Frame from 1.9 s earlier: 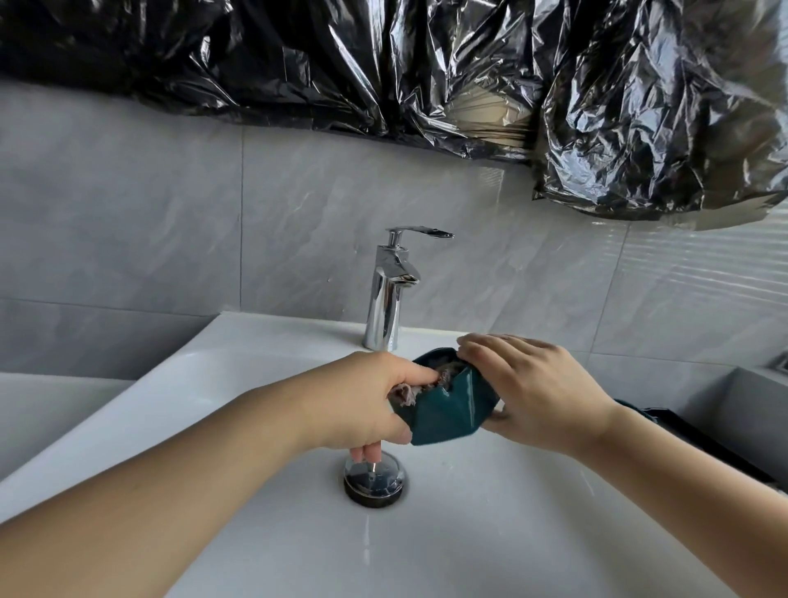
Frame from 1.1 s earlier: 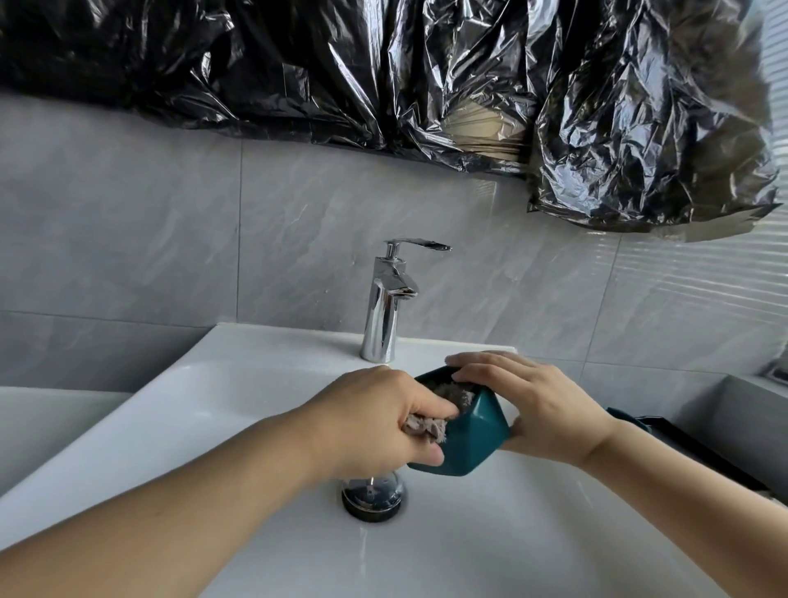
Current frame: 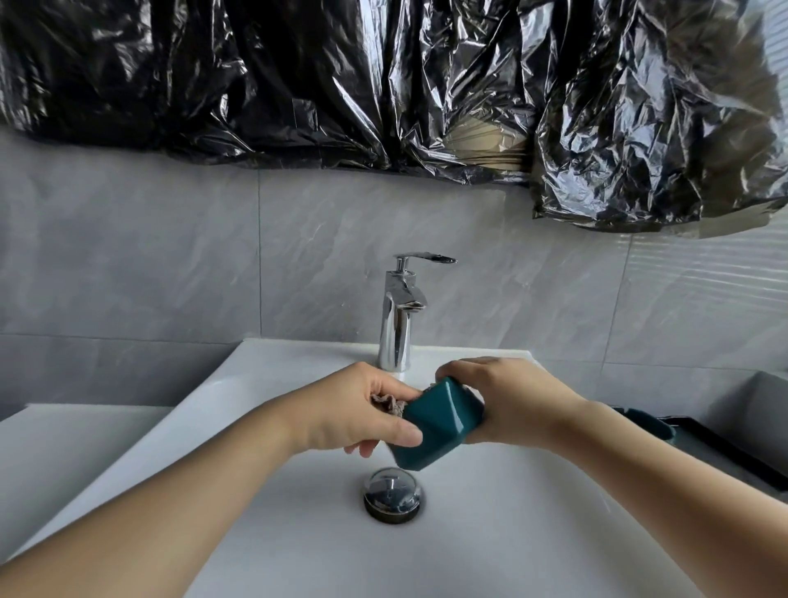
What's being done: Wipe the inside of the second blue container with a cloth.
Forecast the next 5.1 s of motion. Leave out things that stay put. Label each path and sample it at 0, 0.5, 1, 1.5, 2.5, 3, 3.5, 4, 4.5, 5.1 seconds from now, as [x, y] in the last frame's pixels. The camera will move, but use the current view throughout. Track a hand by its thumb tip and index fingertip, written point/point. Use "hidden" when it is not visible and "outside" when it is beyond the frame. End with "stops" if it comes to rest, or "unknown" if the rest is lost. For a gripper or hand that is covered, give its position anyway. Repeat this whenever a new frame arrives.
teal hexagonal container: [436, 423] [434, 416] [432, 420] [435, 391] [451, 411] [445, 398] [462, 383] [459, 388] [469, 383] [457, 374]
gray-brown cloth: [389, 404] [395, 394] [405, 388] [408, 354] [427, 389] [417, 367] [415, 431] [410, 437] [420, 440] [405, 429]
left hand: [416, 436]/[442, 415] [430, 432]/[443, 407] [439, 433]/[440, 417] [405, 353]/[410, 360] [437, 405]/[445, 382] [428, 379]/[426, 345] [409, 353]/[418, 326] [435, 364]/[446, 344] [462, 401]/[462, 354] [432, 385]/[428, 344]
right hand: [444, 434]/[431, 381] [442, 428]/[432, 373] [443, 423]/[435, 382] [442, 420]/[440, 356] [447, 431]/[444, 372] [447, 423]/[451, 370] [457, 408]/[463, 365] [447, 414]/[452, 364] [445, 408]/[459, 364] [461, 409]/[459, 354]

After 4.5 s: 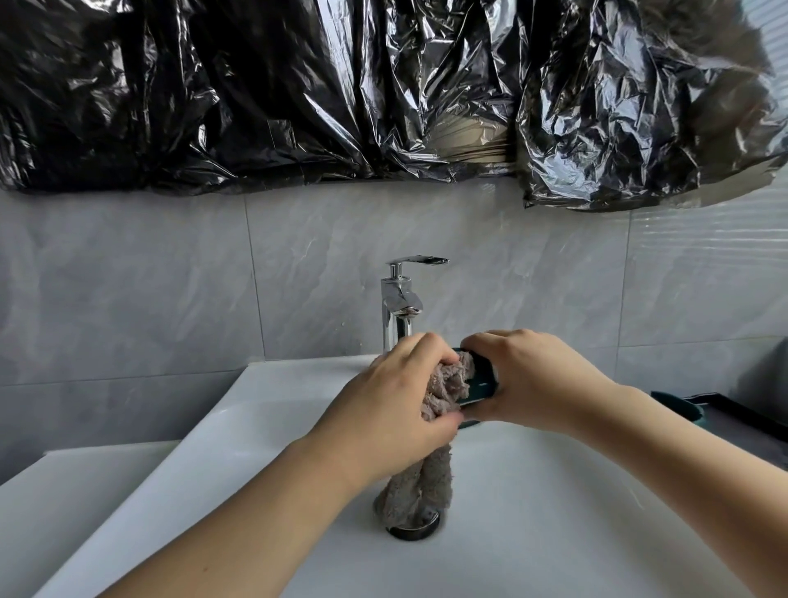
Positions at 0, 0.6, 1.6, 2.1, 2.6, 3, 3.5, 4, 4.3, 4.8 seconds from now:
teal hexagonal container: [475, 385] [462, 376] [459, 381] [458, 365] [477, 358] [460, 392] [450, 408] [458, 400] [457, 382] [470, 371]
gray-brown cloth: [427, 450] [410, 440] [400, 456] [397, 412] [427, 417] [404, 449] [391, 455] [391, 452] [395, 429] [421, 437]
left hand: [468, 405]/[461, 356] [435, 391]/[426, 349] [438, 412]/[439, 356] [395, 349]/[389, 325] [447, 375]/[454, 357] [430, 372]/[419, 355] [432, 396]/[419, 367] [420, 393]/[420, 361] [402, 363]/[392, 341] [433, 360]/[434, 343]
right hand: [453, 413]/[463, 366] [469, 412]/[462, 355] [464, 422]/[457, 365] [469, 398]/[465, 346] [472, 392]/[475, 351] [478, 404]/[450, 368] [458, 436]/[438, 377] [469, 441]/[447, 379] [456, 422]/[453, 362] [462, 409]/[471, 361]

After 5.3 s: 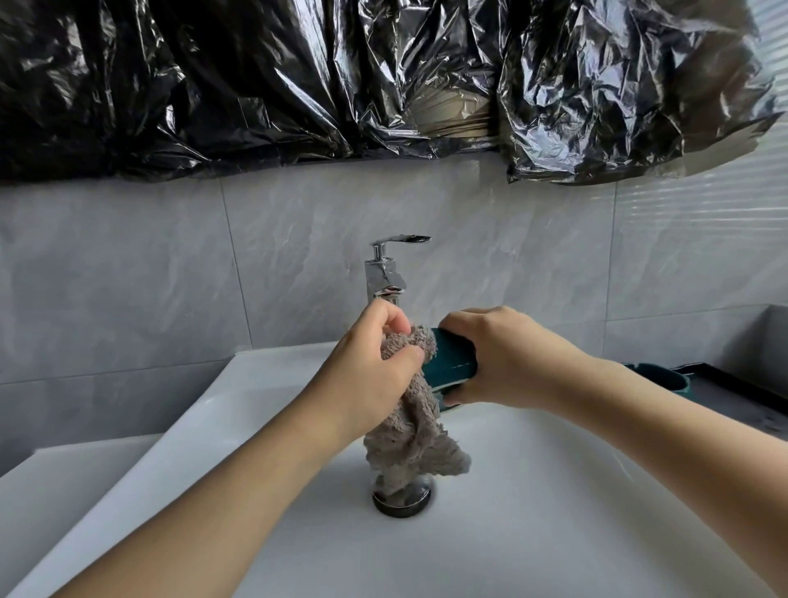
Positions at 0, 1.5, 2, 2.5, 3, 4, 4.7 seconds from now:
gray-brown cloth: [410, 422] [400, 436] [387, 424] [385, 435] [372, 424] [384, 430] [382, 420]
left hand: [427, 343]/[415, 335] [423, 362]/[416, 351] [399, 352]/[397, 338] [425, 368]/[422, 357] [397, 348]/[393, 333] [398, 354]/[394, 339] [405, 347]/[403, 334]
right hand: [442, 394]/[440, 347] [436, 390]/[425, 344] [447, 397]/[440, 342] [443, 397]/[436, 342] [441, 399]/[437, 342] [439, 391]/[432, 325] [452, 397]/[442, 346]

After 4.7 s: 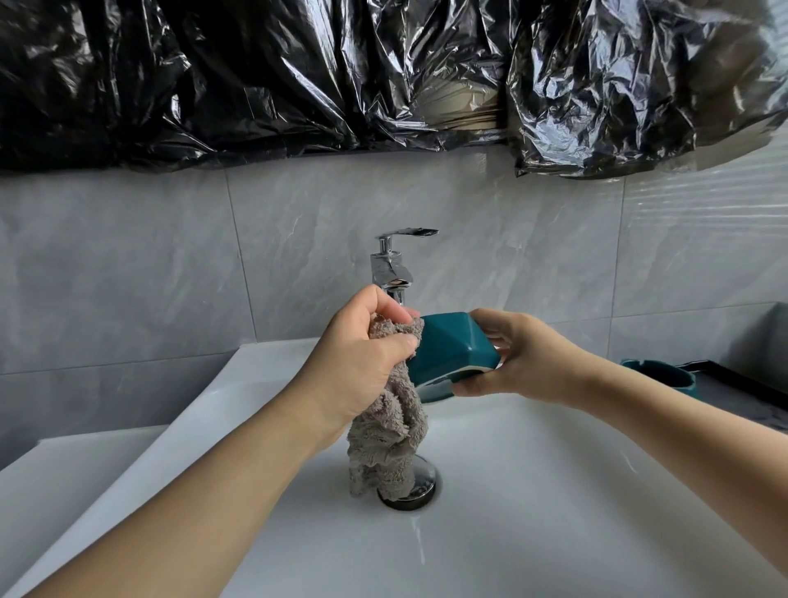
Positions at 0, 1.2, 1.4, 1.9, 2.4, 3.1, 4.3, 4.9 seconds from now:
teal hexagonal container: [451, 353] [443, 352] [453, 360] [440, 346] [444, 359] [429, 376] [444, 336] [465, 332]
gray-brown cloth: [389, 413] [386, 410] [393, 417] [399, 430] [381, 439] [361, 445] [392, 369] [424, 403]
left hand: [412, 340]/[411, 327] [406, 340]/[407, 329] [430, 356]/[435, 349] [420, 341]/[412, 315] [420, 357]/[423, 347] [407, 359]/[418, 358] [355, 331]/[376, 300] [457, 380]/[440, 349]
right hand: [459, 390]/[448, 340] [442, 378]/[446, 331] [441, 385]/[447, 343] [439, 338]/[450, 338] [433, 343]/[428, 299] [439, 450]/[417, 315] [440, 396]/[445, 278] [451, 395]/[451, 299]

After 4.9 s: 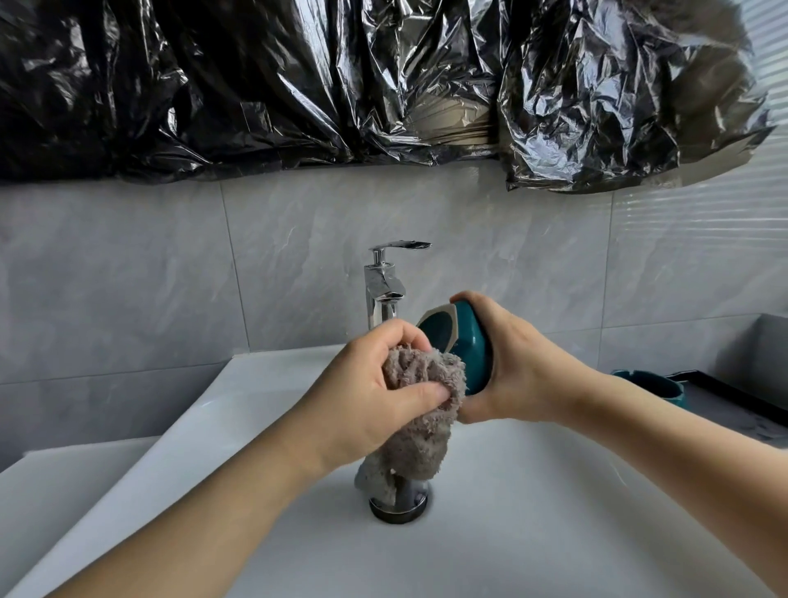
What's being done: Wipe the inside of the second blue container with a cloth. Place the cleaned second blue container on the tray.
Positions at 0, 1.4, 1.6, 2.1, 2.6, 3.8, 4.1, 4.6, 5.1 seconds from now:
teal hexagonal container: [457, 345] [674, 349] hidden hidden hidden outside outside [729, 391] [748, 362]
gray-brown cloth: [415, 417] [538, 476] hidden hidden hidden hidden hidden hidden hidden
left hand: [448, 394]/[431, 363] [420, 216]/[403, 200] unknown
right hand: [442, 408]/[443, 311] [646, 554]/[631, 200] unknown

